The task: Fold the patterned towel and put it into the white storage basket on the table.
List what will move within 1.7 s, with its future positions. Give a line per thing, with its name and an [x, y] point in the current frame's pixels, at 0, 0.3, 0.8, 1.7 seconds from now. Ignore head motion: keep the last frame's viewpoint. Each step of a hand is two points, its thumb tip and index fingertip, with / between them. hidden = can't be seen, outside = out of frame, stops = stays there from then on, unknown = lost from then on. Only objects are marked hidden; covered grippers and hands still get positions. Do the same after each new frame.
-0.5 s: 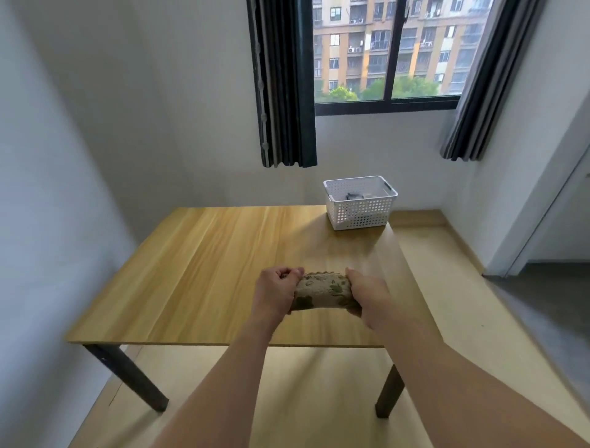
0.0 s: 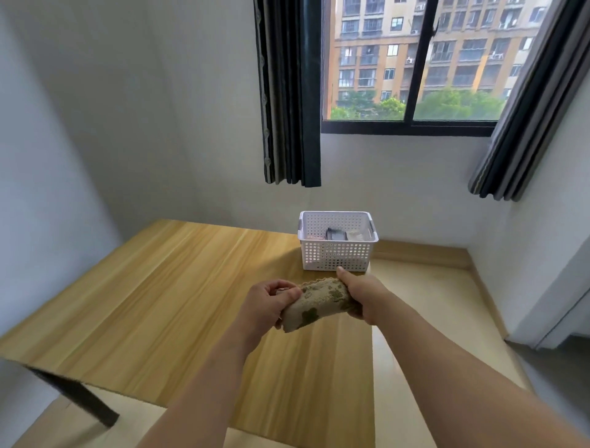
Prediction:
folded beige patterned towel: [318, 301] [358, 258] [357, 221] [317, 237]
left hand: [302, 290]/[302, 293] [342, 250]/[339, 251] [351, 215]/[350, 216] [307, 244]/[304, 245]
right hand: [336, 266]/[341, 282] [369, 228]/[368, 243] [363, 204]/[360, 204] [319, 227]/[317, 228]

